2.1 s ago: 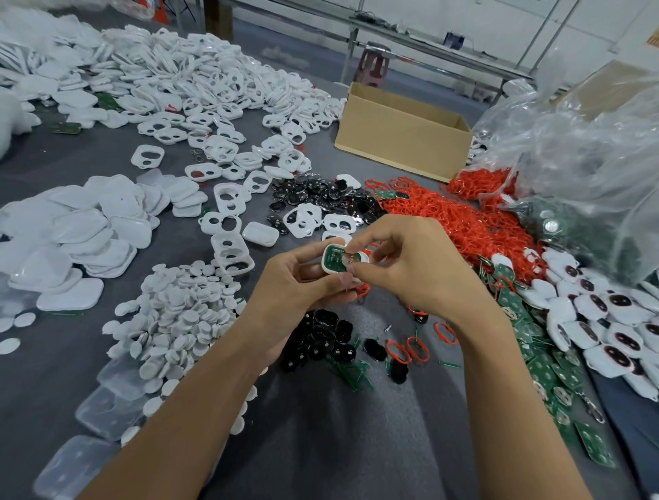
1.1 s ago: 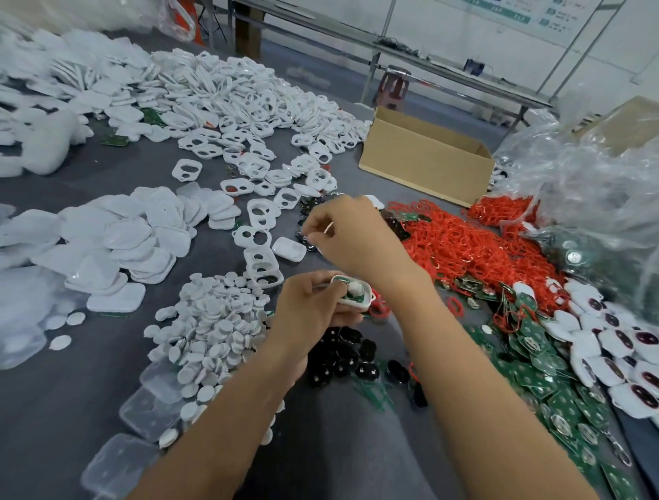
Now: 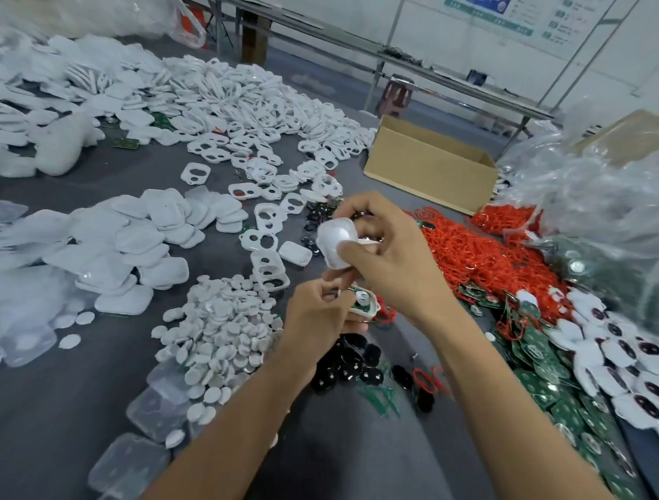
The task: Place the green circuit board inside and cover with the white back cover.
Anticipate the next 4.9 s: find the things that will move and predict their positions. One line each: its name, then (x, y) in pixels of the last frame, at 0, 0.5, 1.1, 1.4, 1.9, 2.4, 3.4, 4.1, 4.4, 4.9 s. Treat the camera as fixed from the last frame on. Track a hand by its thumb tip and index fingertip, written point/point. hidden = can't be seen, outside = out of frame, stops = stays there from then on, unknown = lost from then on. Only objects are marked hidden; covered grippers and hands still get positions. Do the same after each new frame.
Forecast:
white housing with red-rimmed black lens: (360, 302) (358, 300) (361, 295) (362, 293) (364, 304) (366, 298) (362, 297) (369, 300) (370, 287) (363, 280)
white back cover: (337, 242) (391, 271) (387, 273) (385, 268) (367, 279) (369, 287) (362, 292) (369, 297) (371, 283) (361, 279)
left hand: (358, 289)/(363, 285) (351, 296)/(362, 290) (354, 291)/(366, 284) (356, 289)/(368, 281) (360, 291)/(373, 283) (360, 300)/(378, 284) (366, 295)/(368, 276) (366, 281)/(368, 286) (369, 282)/(371, 270) (357, 273)/(373, 268)
right hand: (348, 248)/(335, 223) (391, 271)/(400, 266) (399, 273)/(390, 263) (395, 271)/(382, 261) (367, 295)/(373, 277) (376, 301)/(366, 271) (372, 289)/(366, 279) (372, 280)/(367, 283) (379, 278)/(370, 281) (367, 301)/(359, 264)

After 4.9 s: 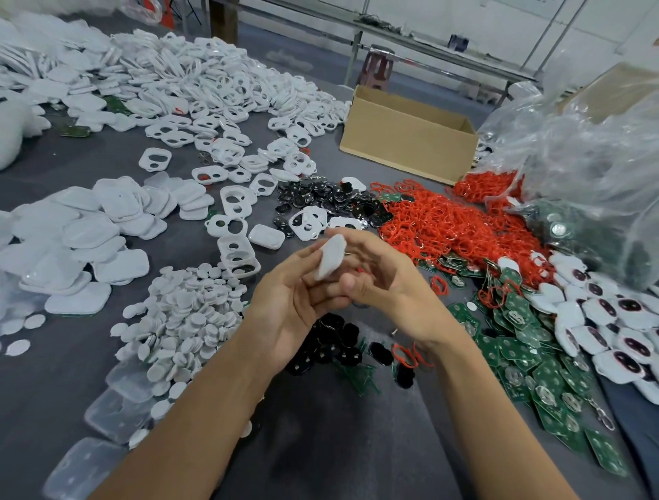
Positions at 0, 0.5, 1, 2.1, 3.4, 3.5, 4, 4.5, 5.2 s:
white housing with red-rimmed black lens: (332, 258) (353, 258) (347, 245) (354, 247) (353, 244) (355, 245) (355, 243) (382, 226) outside
left hand: (324, 251)/(344, 245) (334, 252)/(342, 246) (334, 257)/(334, 265) (354, 270)/(356, 281) (354, 269)/(353, 276) (355, 269)/(355, 277) (353, 270)/(352, 274) (332, 254)/(341, 260) (331, 253)/(341, 261)
right hand: (335, 280)/(327, 242) (353, 248)/(340, 241) (347, 256)/(347, 235) (351, 259)/(341, 246) (347, 257)/(341, 242) (348, 258)/(342, 242) (350, 260)/(341, 239) (370, 224)/(370, 204) outside

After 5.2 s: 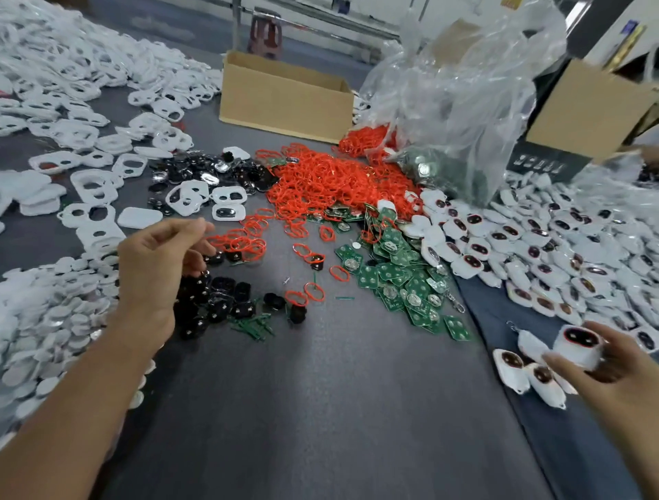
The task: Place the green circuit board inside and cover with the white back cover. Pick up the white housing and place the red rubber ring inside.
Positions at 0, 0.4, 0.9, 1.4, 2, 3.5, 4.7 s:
white housing with red-rimmed black lens: (578, 347) (583, 371) hidden hidden hidden hidden hidden
white housing with two open holes: (229, 212) (229, 212) (229, 212) (229, 212) (224, 215) (203, 229) (182, 225)
left hand: (202, 218)/(211, 223) (201, 218)/(210, 222) (184, 221)/(192, 224) (155, 220)/(185, 221) (166, 222)/(190, 225) (213, 212)/(215, 214) (195, 225)/(206, 219)
right hand: (542, 357)/(574, 323) (565, 367)/(576, 362) (392, 252)/(389, 240) (237, 218)/(229, 208) (234, 223)/(231, 222) (212, 216)/(183, 203) (189, 225)/(198, 222)

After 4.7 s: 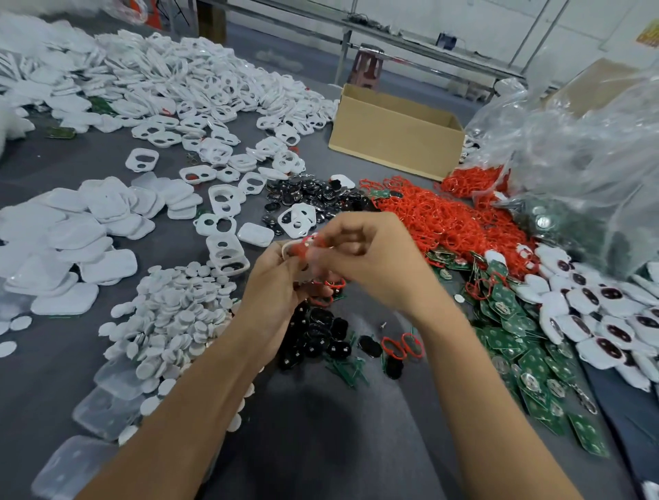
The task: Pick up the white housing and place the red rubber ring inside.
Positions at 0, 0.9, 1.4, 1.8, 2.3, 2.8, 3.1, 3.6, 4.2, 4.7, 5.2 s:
white housing with two open holes: (301, 253) (299, 252) (311, 250) (312, 256) (321, 259) (313, 255) (319, 257) stops
red rubber ring: (307, 243) (333, 228) (316, 238) (318, 243) (330, 241) (323, 240) (325, 240) (325, 244) stops
left hand: (308, 253)/(319, 248) (301, 244)/(307, 242) (320, 253)/(316, 238) (317, 258)/(314, 229) (327, 251)/(329, 242) (318, 241)/(319, 239) (323, 254)/(321, 240) (329, 256)/(323, 232) (329, 255)/(324, 239) stops
right hand: (309, 255)/(317, 254) (333, 231)/(330, 238) (321, 244)/(317, 222) (319, 245)/(326, 239) (337, 240)/(337, 235) (321, 247)/(328, 239) (329, 237)/(333, 234) (331, 239)/(331, 240) (332, 237)/(328, 242) (335, 233)/(332, 235) (337, 238)/(330, 239)

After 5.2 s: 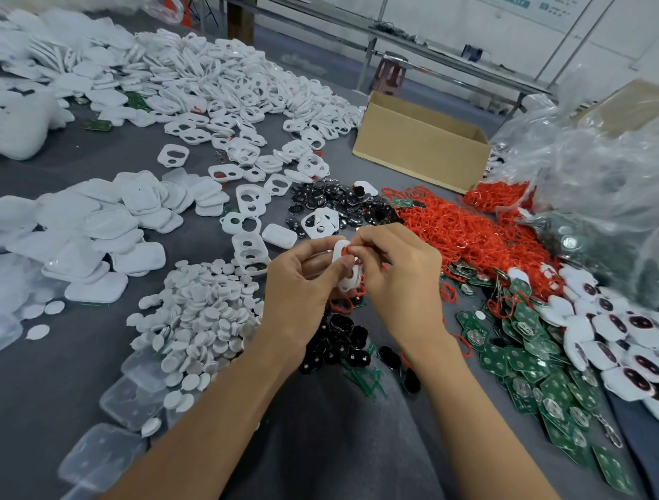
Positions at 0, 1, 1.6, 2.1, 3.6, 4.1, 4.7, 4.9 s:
left hand: (352, 259)/(347, 244) (343, 258)/(343, 240) (350, 257)/(350, 235) (353, 262)/(348, 240) (347, 251)/(343, 236) (342, 248)/(349, 237) (355, 255)/(351, 235) (355, 254)/(349, 234)

